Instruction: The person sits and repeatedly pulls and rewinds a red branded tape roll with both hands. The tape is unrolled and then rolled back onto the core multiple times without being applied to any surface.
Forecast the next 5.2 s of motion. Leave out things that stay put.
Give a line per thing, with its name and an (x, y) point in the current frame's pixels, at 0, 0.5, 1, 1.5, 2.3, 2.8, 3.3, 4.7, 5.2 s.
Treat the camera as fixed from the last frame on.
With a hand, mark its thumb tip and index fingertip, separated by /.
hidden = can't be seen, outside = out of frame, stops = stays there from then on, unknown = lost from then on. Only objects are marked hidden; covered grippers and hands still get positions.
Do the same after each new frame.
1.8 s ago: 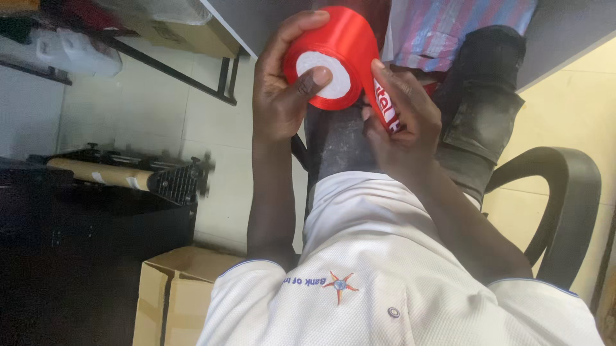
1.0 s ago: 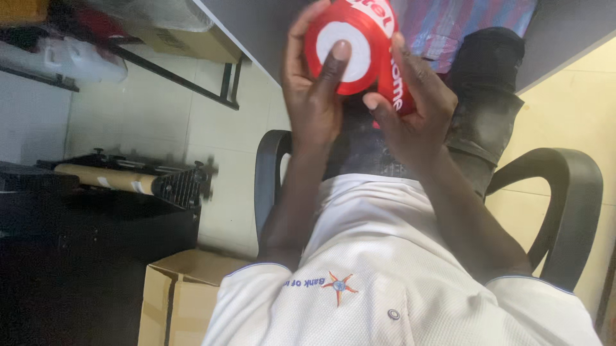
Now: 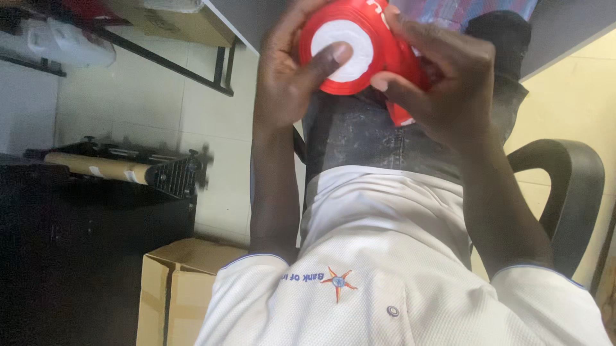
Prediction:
red branded ribbon roll: (346, 45) (333, 32) (348, 38) (351, 45) (366, 58) (355, 64) (321, 46) (373, 53) (376, 54)
left hand: (348, 46)/outside (317, 33)/outside (334, 51)/(316, 18) (340, 47)/(338, 4) (343, 65)/(342, 23) (344, 81)/(355, 30) (304, 64)/(301, 9) (367, 64)/(370, 15) (364, 71)/(350, 23)
right hand: (368, 78)/(390, 20) (378, 81)/(383, 50) (365, 92)/(391, 41) (363, 85)/(393, 39) (365, 101)/(401, 42) (359, 105)/(383, 42) (383, 92)/(380, 67) (376, 86)/(403, 27) (382, 89)/(403, 31)

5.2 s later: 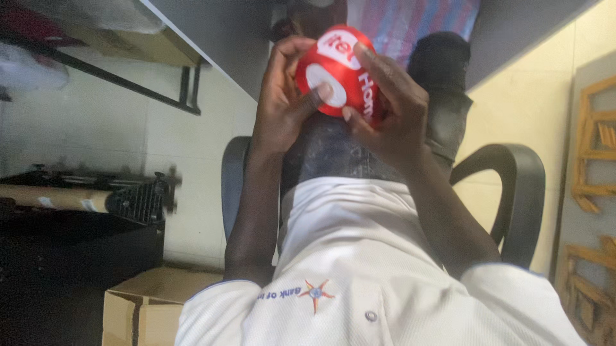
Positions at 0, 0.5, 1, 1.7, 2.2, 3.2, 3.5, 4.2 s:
red branded ribbon roll: (336, 74) (325, 74) (339, 71) (150, 42) (267, 68) (264, 44) (276, 44) (304, 73)
left hand: (326, 90)/(310, 46) (313, 88)/(313, 38) (334, 85)/(310, 39) (141, 63)/(102, 13) (257, 79)/(254, 37) (244, 57)/(223, 9) (256, 62)/(240, 25) (304, 94)/(295, 27)
right hand: (344, 105)/(358, 52) (346, 110)/(357, 60) (349, 95)/(357, 46) (467, 41)/(455, 22) (308, 95)/(301, 51) (323, 90)/(318, 92) (308, 86)/(305, 84) (312, 87)/(339, 87)

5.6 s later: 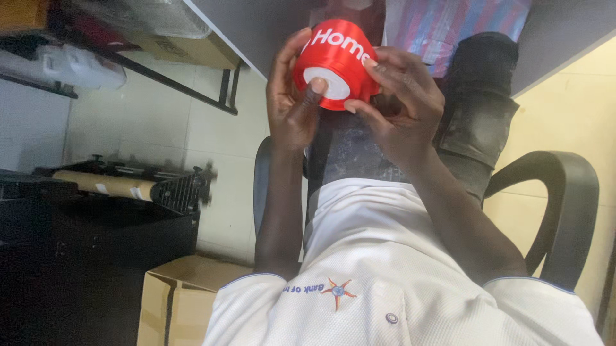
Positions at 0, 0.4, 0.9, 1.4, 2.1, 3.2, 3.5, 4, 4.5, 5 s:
red branded ribbon roll: (335, 65) (330, 79) (328, 64) (349, 74) (345, 78) (347, 59) (327, 49) (348, 72) (332, 52) (335, 53)
left hand: (320, 83)/(304, 38) (332, 96)/(330, 54) (326, 86)/(314, 39) (336, 85)/(325, 45) (317, 70)/(325, 50) (337, 80)/(324, 28) (313, 67)/(298, 34) (346, 93)/(339, 31) (322, 68)/(296, 27) (323, 72)/(298, 36)
right hand: (346, 102)/(368, 67) (344, 107)/(360, 80) (352, 107)/(360, 73) (370, 86)/(369, 61) (358, 87)/(359, 58) (365, 91)/(384, 48) (355, 100)/(368, 64) (366, 81)/(372, 58) (364, 93)/(373, 75) (372, 83)/(375, 58)

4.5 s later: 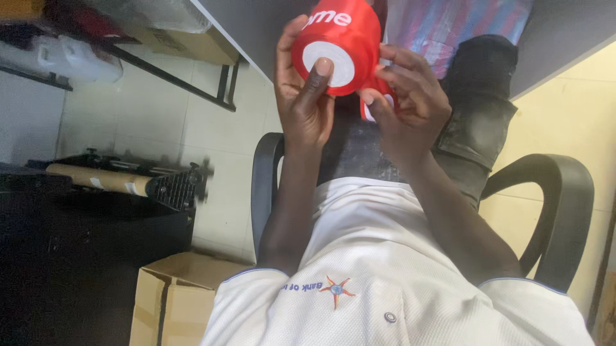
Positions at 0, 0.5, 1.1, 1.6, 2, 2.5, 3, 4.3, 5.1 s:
red branded ribbon roll: (335, 48) (339, 49) (351, 68) (337, 57) (354, 58) (332, 60) (361, 65) (366, 92) (354, 64)
left hand: (325, 65)/(299, 22) (326, 69)/(301, 32) (353, 92)/(340, 31) (320, 65)/(308, 21) (343, 77)/(322, 27) (322, 79)/(315, 30) (341, 81)/(335, 42) (362, 101)/(366, 59) (340, 83)/(320, 45)
right hand: (366, 91)/(376, 73) (375, 81)/(379, 56) (365, 95)/(381, 60) (350, 107)/(377, 54) (371, 86)/(391, 51) (358, 108)/(377, 64) (367, 110)/(395, 57) (378, 125)/(394, 63) (353, 102)/(386, 51)

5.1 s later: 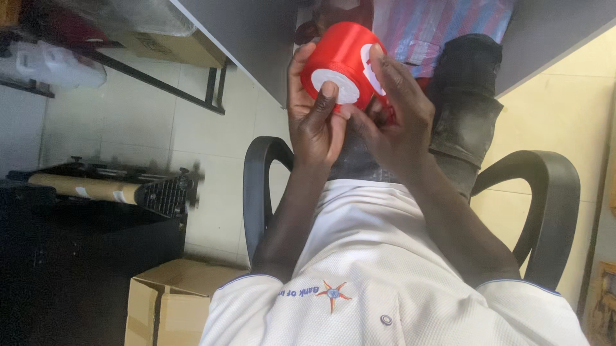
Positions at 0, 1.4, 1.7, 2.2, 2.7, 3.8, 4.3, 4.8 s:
red branded ribbon roll: (343, 68) (260, 62) (126, 44) (261, 59) (317, 67) (337, 69) (337, 68) (330, 54)
left hand: (329, 87)/(308, 49) (264, 67)/(247, 30) (123, 41)/(31, 44) (254, 60)/(224, 27) (320, 82)/(309, 36) (289, 78)/(292, 47) (328, 83)/(330, 30) (291, 58)/(293, 23)
right hand: (343, 106)/(374, 55) (335, 93)/(354, 50) (381, 39)/(370, 40) (453, 88)/(403, 55) (384, 85)/(367, 51) (345, 106)/(352, 104) (353, 99)/(365, 99) (346, 94)/(372, 65)

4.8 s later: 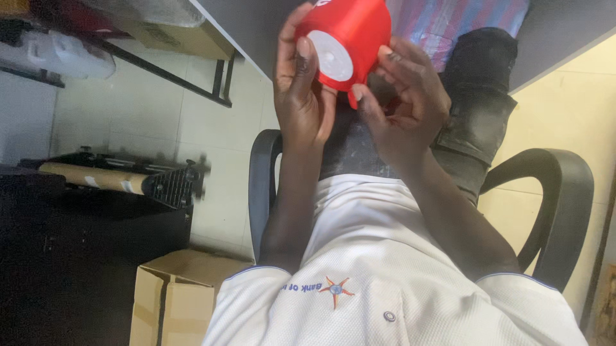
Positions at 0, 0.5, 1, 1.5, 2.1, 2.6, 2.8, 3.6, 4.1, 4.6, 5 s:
red branded ribbon roll: (343, 43) (335, 51) (351, 57) (354, 46) (356, 52) (358, 50) (353, 47) (350, 50) (354, 62) (329, 56) (332, 61)
left hand: (302, 47)/(305, 10) (324, 75)/(299, 26) (346, 79)/(334, 22) (347, 68)/(322, 24) (350, 76)/(327, 11) (353, 71)/(334, 15) (334, 65)/(330, 7) (349, 68)/(324, 8) (348, 81)/(333, 26) (330, 69)/(326, 39) (331, 74)/(328, 40)
right hand: (357, 85)/(386, 55) (355, 83)/(374, 44) (367, 76)/(382, 48) (368, 72)/(395, 40) (371, 77)/(388, 47) (370, 79)/(390, 41) (369, 72)/(388, 31) (370, 77)/(382, 37) (364, 81)/(381, 41) (355, 79)/(377, 57) (372, 78)/(387, 73)

